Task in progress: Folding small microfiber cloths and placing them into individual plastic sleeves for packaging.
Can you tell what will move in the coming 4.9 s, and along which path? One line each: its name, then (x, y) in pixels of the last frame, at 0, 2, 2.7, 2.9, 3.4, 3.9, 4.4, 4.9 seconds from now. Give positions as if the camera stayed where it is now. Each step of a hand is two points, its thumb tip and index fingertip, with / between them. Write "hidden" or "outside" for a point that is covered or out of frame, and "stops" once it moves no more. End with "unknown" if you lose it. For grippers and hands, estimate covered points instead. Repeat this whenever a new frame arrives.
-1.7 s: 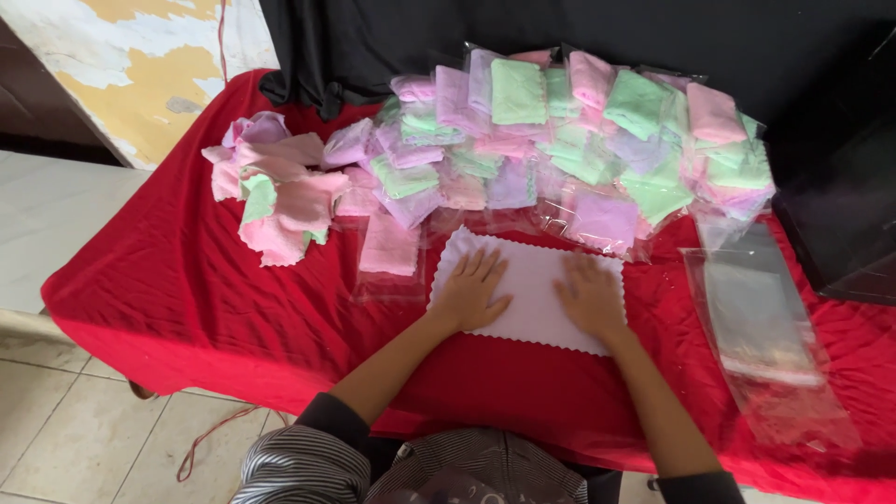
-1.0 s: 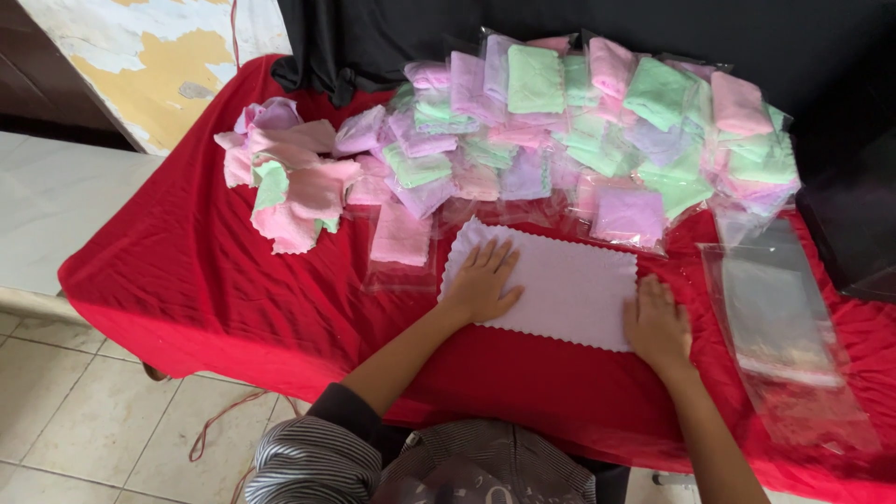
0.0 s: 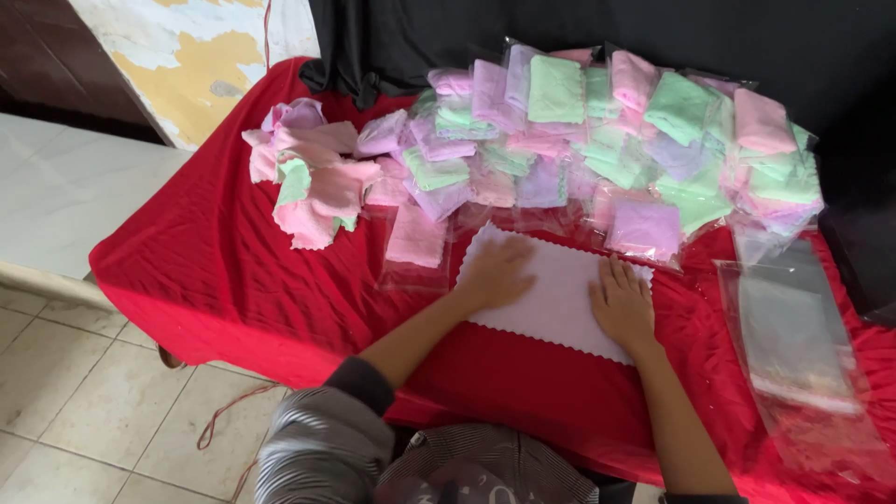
green and lilac cloth: (556, 294) (551, 293) (553, 296) (551, 294) (550, 293) (571, 301) stops
left hand: (533, 277)/(533, 251) (536, 306)/(523, 272) (506, 269)/(502, 244) (523, 290)/(519, 258) (482, 274)/(475, 248) (572, 302)/(570, 268) (530, 297)/(541, 259) (519, 345)/(552, 249)

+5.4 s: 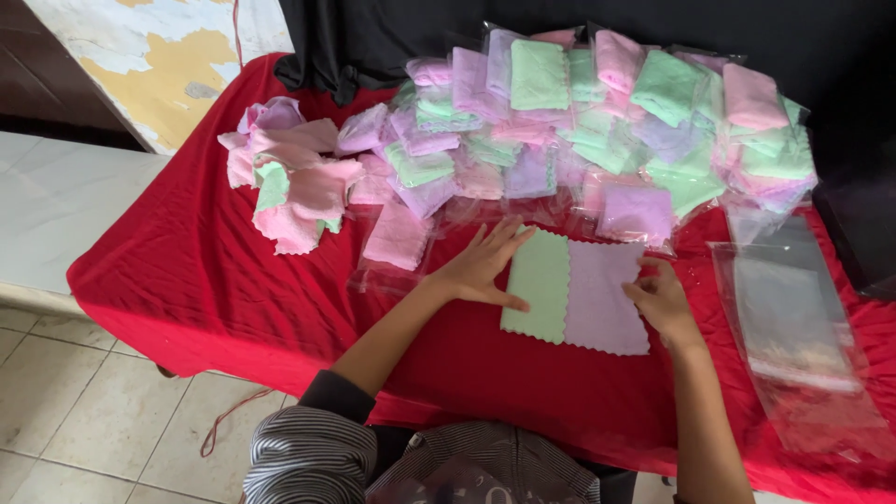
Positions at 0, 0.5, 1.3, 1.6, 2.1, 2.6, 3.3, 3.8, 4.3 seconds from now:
green and lilac cloth: (574, 291) (543, 288) (542, 286) (545, 285) (547, 287) (547, 286) (552, 280) (546, 303) (546, 303)
left hand: (528, 316)/(538, 230) (528, 267)/(528, 257) (531, 345)/(554, 330) (531, 320)/(548, 303) (523, 269)/(506, 247) (545, 250)/(531, 240) (539, 267)/(549, 231) (515, 280)/(538, 286) (524, 271)/(546, 269)
right hand: (624, 285)/(638, 261) (544, 262)/(546, 234) (543, 265)/(539, 241) (542, 290)/(542, 258) (558, 358)/(547, 332) (566, 257)/(582, 244) (562, 275)/(567, 249) (570, 307)/(557, 290) (580, 306)/(561, 284)

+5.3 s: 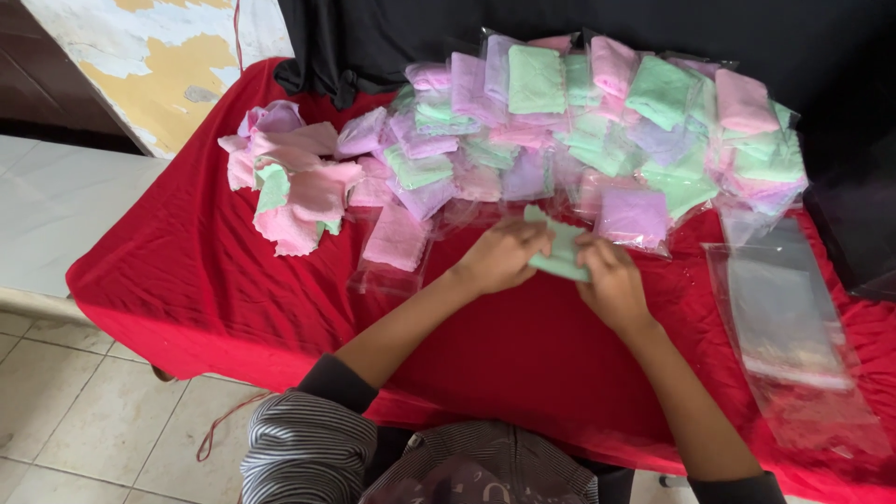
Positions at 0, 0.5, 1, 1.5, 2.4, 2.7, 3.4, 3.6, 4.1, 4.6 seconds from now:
green and lilac cloth: (559, 246) (546, 282) (545, 284) (539, 281) (539, 281) (539, 281) (539, 281) (539, 281) (559, 270) (594, 248)
clear plastic sleeve: (783, 315) (783, 315) (780, 310) (597, 212) (541, 203) (567, 200) (547, 210) (536, 213) (506, 205) (500, 210)
left hand: (534, 265)/(544, 250) (548, 297)/(559, 278) (549, 298)/(567, 273) (576, 255)/(582, 241) (539, 234)/(523, 203) (543, 235)/(539, 215) (543, 232)/(545, 223) (529, 221)/(531, 215) (506, 210)/(508, 205) (510, 212)/(511, 207)
right hand: (572, 273)/(581, 269) (582, 301)/(582, 280) (747, 315)/(746, 323) (595, 248)/(594, 245) (547, 278)/(586, 223) (589, 251)/(591, 224) (570, 249)/(559, 248) (593, 247)/(592, 244) (573, 264)/(577, 254) (609, 246)/(605, 240)

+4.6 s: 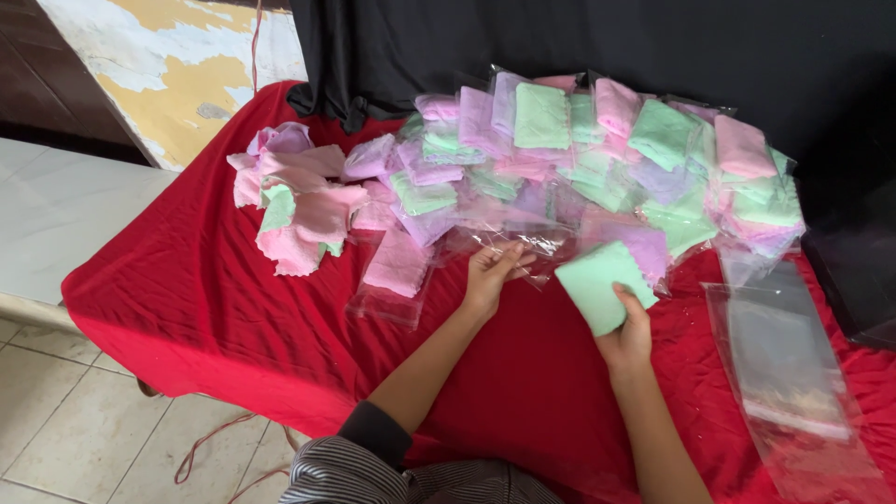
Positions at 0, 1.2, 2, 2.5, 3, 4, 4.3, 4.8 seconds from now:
green and lilac cloth: (605, 286) (586, 283) (568, 300) (570, 297) (566, 277) (543, 264) (551, 269) (564, 271)
clear plastic sleeve: (512, 244) (499, 259) (520, 263) (517, 262) (524, 260) (522, 261) (541, 267) (557, 272)
left hand: (519, 244)/(521, 239) (538, 256)/(542, 240) (562, 304)/(574, 264) (563, 299)/(567, 254) (560, 307)/(564, 267) (558, 298)/(563, 272) (571, 305)/(576, 282) (543, 276)/(554, 260)
right hand: (618, 283)/(614, 276) (588, 286)/(602, 271) (574, 285)/(578, 279) (597, 288)/(608, 277) (582, 288)/(596, 272) (591, 287)/(580, 282) stops

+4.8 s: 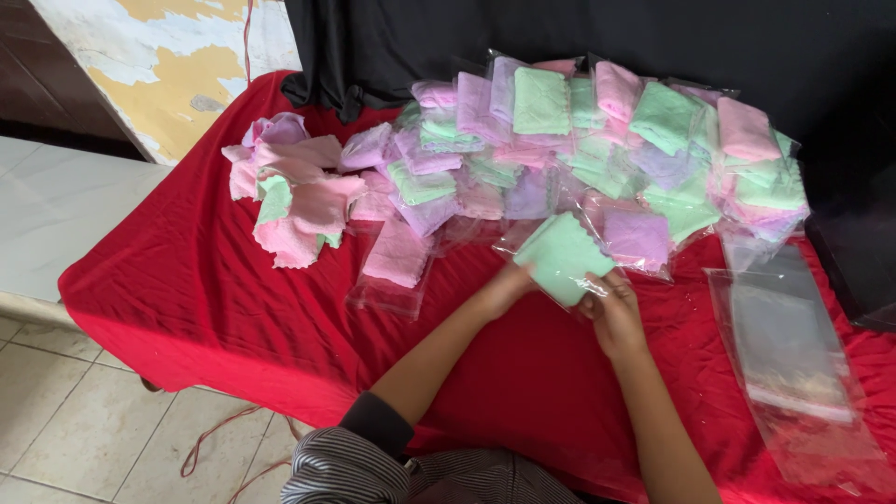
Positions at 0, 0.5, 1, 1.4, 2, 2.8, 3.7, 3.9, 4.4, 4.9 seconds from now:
green and lilac cloth: (563, 259) (561, 277) (559, 274) (543, 261) (555, 265) (587, 188) (569, 89) stops
clear plastic sleeve: (556, 260) (561, 274) (565, 270) (562, 261) (576, 262) (597, 187) (573, 94) stops
pink and green scalloped cloth: (300, 218) (300, 218) (300, 218) (300, 218) (300, 218) (300, 218) (300, 218) (300, 218) (304, 210) (297, 188)
left hand: (542, 264)/(552, 249) (541, 265)/(539, 255) (543, 270)/(544, 251) (542, 260)/(537, 250) (541, 257)/(538, 246) (535, 279)/(522, 254) (540, 270)/(526, 229) (492, 223)/(480, 195) (283, 201)/(272, 204) (246, 109)/(244, 123)
right hand: (587, 278)/(585, 270) (589, 288)/(591, 278) (595, 282)/(601, 269) (609, 273)/(619, 263) (603, 273)/(634, 253) (649, 199)/(652, 194) (572, 300)/(589, 273) (574, 302)/(586, 280) stops

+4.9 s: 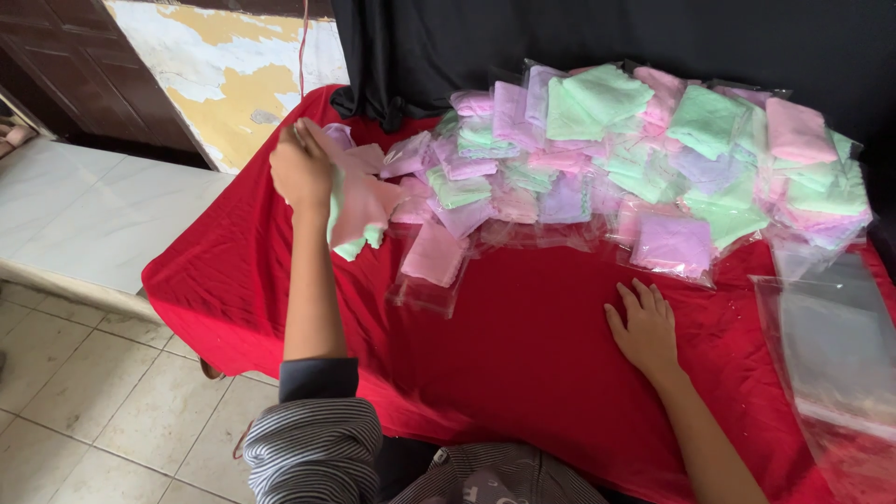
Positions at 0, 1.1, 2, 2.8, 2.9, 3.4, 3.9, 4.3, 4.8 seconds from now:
pink and green scalloped cloth: (347, 193) (539, 287) (560, 297) (561, 307) (564, 307) (575, 310) stops
pink cloth in plastic sleeve: (434, 253) (434, 253) (434, 253) (434, 253) (434, 253) (434, 253) (433, 260) (399, 178) (418, 170)
left hand: (304, 123)/(301, 135) (635, 369)/(651, 318) (487, 263)/(479, 239) (477, 295)/(494, 262) (479, 299)/(496, 258) (484, 281)/(490, 259) (433, 273)/(408, 265) (390, 177)/(375, 173) (425, 184)/(429, 179)
right hand: (607, 306)/(619, 286) (637, 285)/(624, 268) (647, 300)/(646, 290) (646, 310)/(643, 287) (647, 313)/(649, 280) (652, 322)/(667, 288) stops

